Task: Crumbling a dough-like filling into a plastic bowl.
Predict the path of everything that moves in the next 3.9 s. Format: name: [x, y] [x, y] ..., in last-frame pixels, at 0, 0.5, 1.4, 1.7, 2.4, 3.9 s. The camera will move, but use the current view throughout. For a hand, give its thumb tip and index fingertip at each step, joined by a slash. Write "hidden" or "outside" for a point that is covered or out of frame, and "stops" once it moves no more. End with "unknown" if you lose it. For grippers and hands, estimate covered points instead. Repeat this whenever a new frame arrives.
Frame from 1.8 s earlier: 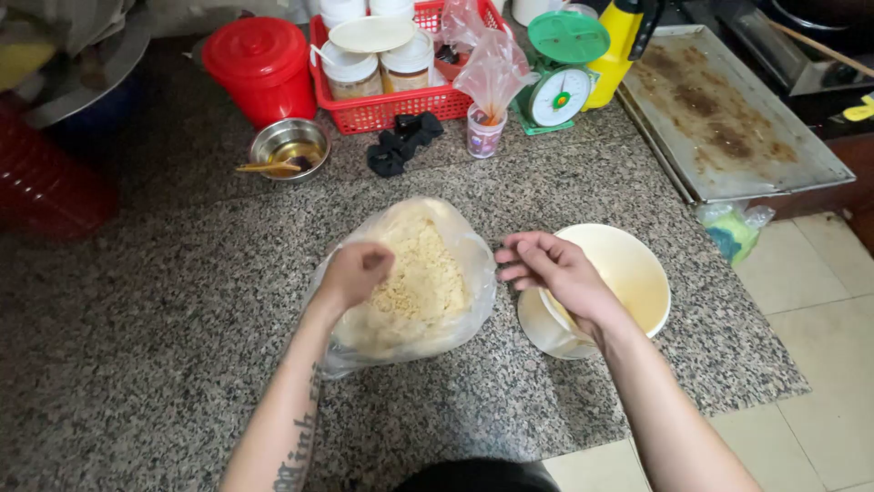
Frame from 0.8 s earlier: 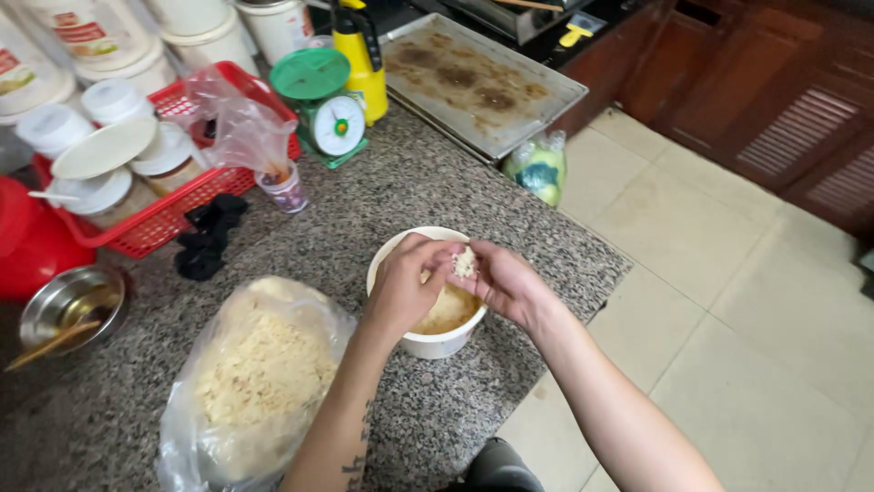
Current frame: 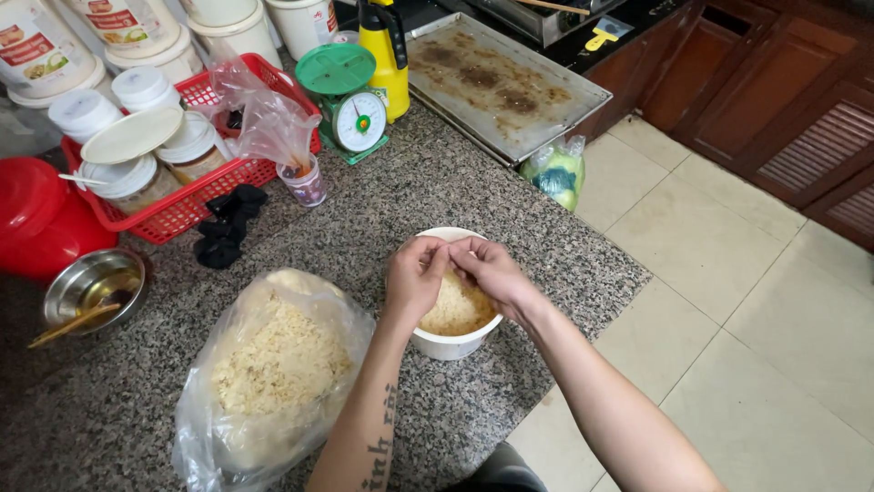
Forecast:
right hand: [451, 248]/[446, 256] [470, 238]/[453, 237] [470, 245]/[453, 238] [455, 252]/[447, 252] [447, 256]/[444, 254] [483, 229]/[464, 222]

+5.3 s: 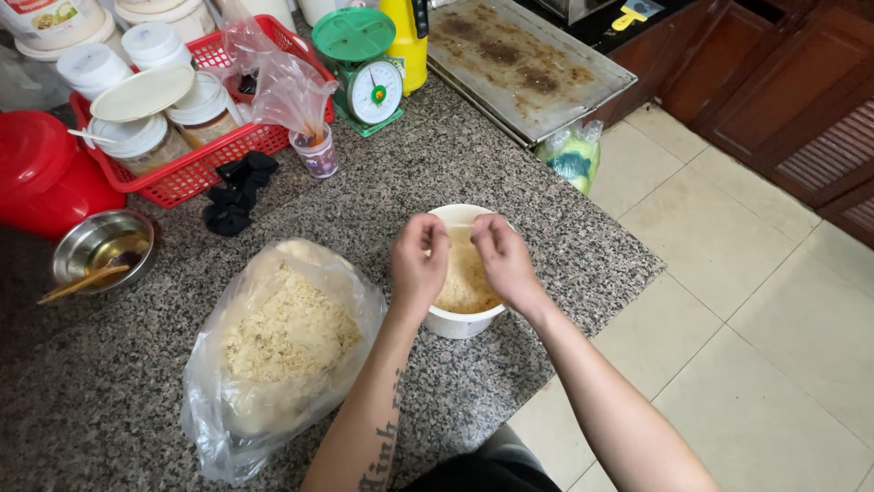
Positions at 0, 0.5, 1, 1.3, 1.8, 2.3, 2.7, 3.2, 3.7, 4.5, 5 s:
clump of pale yellow shredded filling: [470, 228] [479, 235] [462, 234] [489, 234] [488, 231] [498, 230] [496, 229] [484, 223] [489, 227] [489, 234] [489, 235]
left hand: [438, 229]/[442, 230] [458, 237]/[459, 223] [450, 232]/[458, 227] [440, 232]/[445, 208] [433, 229]/[435, 209] [413, 209]/[402, 194] [439, 206]/[440, 198] [451, 226]/[454, 225] [445, 222]/[451, 226] [467, 229]/[466, 231] [461, 231]/[461, 234]
right hand: [479, 228]/[470, 234] [474, 237]/[475, 203] [473, 238]/[462, 238] [476, 231]/[468, 233] [476, 228]/[471, 226] [485, 222]/[480, 220] [487, 221]/[482, 223] [485, 218]/[480, 223] [483, 218]/[475, 221] [474, 223]/[470, 227] [473, 222]/[469, 226]

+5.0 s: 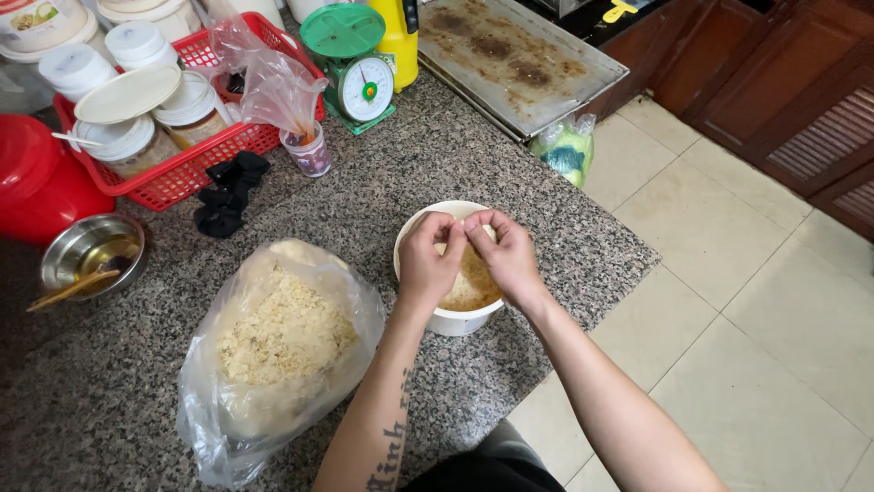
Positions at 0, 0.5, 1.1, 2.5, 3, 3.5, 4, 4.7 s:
left hand: [457, 227]/[457, 231] [463, 229]/[463, 231] [462, 232]/[462, 234] [474, 239]/[471, 229] [456, 229]/[458, 226] stops
right hand: [468, 219]/[465, 223] [472, 220]/[469, 224] [472, 224]/[468, 226] [490, 219]/[477, 201] [467, 227]/[465, 226] [468, 224]/[466, 229] [489, 224]/[467, 229] [481, 234]/[472, 208]

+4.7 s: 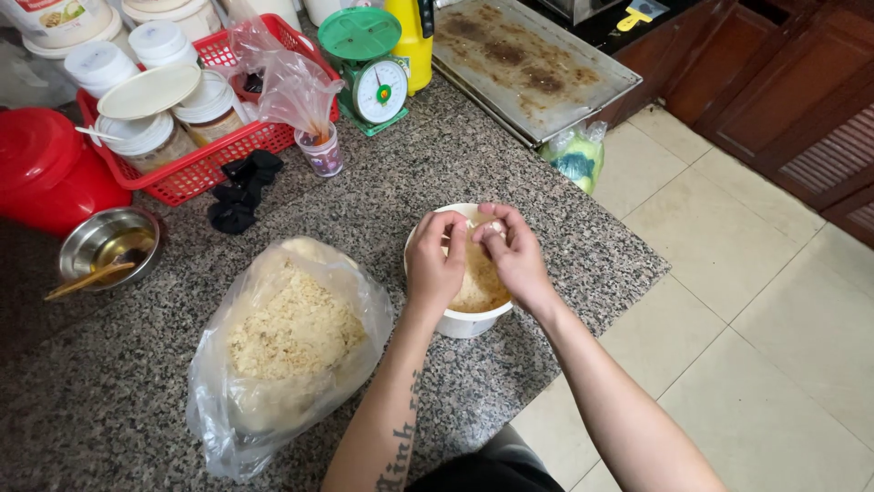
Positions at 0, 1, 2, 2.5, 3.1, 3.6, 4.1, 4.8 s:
clump of pale yellow shredded filling: [494, 228] [488, 237] [495, 237] [497, 233] [496, 235] [493, 235] [498, 228] [475, 232]
right hand: [489, 233]/[480, 207] [467, 234]/[464, 237] [471, 232]/[470, 229] [485, 224]/[478, 228] [477, 222]/[475, 230] [470, 224]/[468, 234] [489, 214]/[480, 223] [478, 229]/[466, 211]

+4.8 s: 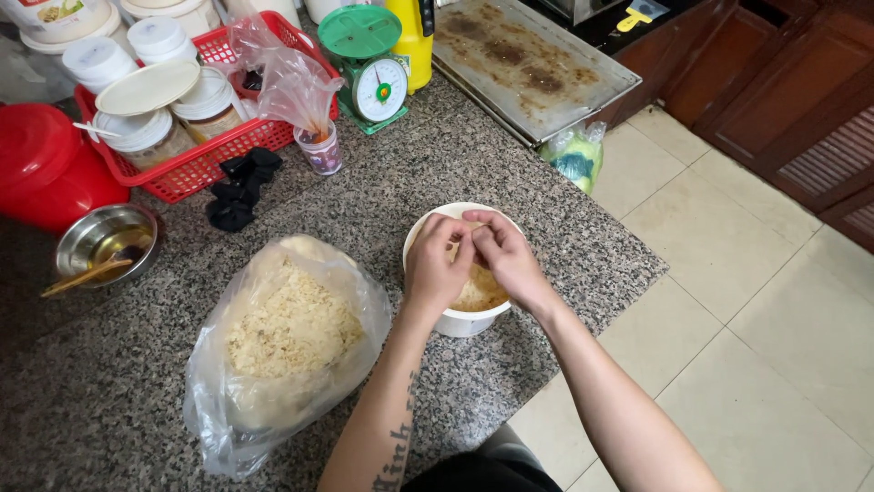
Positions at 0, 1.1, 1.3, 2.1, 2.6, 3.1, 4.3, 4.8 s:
left hand: [468, 237]/[467, 235] [461, 231]/[460, 232] [462, 235]/[460, 238] [448, 228]/[449, 229] [448, 225]/[451, 229] [459, 228]/[461, 224] [459, 228]/[456, 233] [459, 232]/[459, 237]
right hand: [477, 230]/[465, 212] [471, 224]/[469, 229] [468, 231]/[466, 236] [485, 219]/[476, 229] [493, 214]/[473, 228] [514, 206]/[483, 200] [477, 223]/[472, 226] [478, 226]/[473, 228]

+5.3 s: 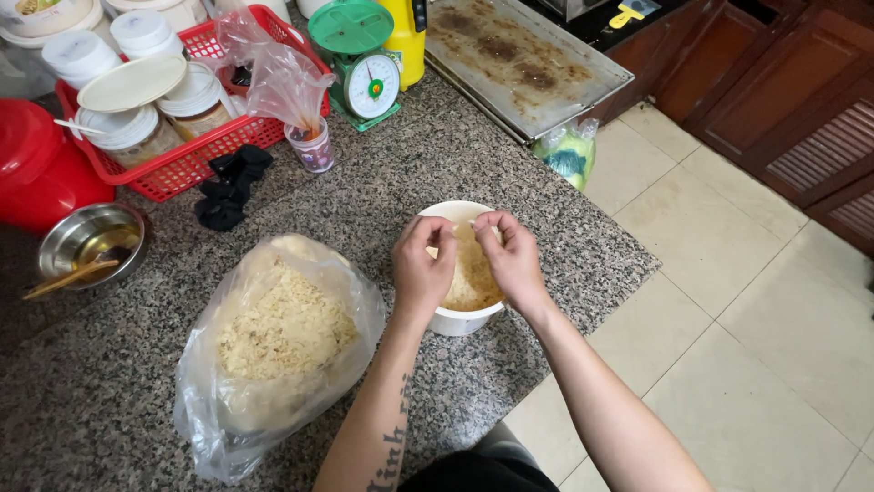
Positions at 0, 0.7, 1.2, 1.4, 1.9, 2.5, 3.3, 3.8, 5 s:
clump of pale yellow shredded filling: [490, 231] [487, 235] [476, 235] [479, 233] [463, 229] [481, 235] [493, 217] [467, 232] [481, 244]
left hand: [448, 231]/[451, 231] [450, 230]/[450, 235] [460, 233]/[461, 231] [451, 229]/[452, 228] [443, 225]/[448, 224] [459, 234]/[459, 232] [433, 228]/[435, 227] [458, 232]/[456, 234] [472, 247]/[471, 242]
right hand: [478, 224]/[473, 227] [469, 233]/[479, 205] [482, 234]/[471, 211] [482, 231]/[469, 210] [483, 228]/[466, 218] [470, 227]/[462, 236] [498, 213]/[489, 218] [468, 229]/[465, 238] [481, 217]/[464, 216]

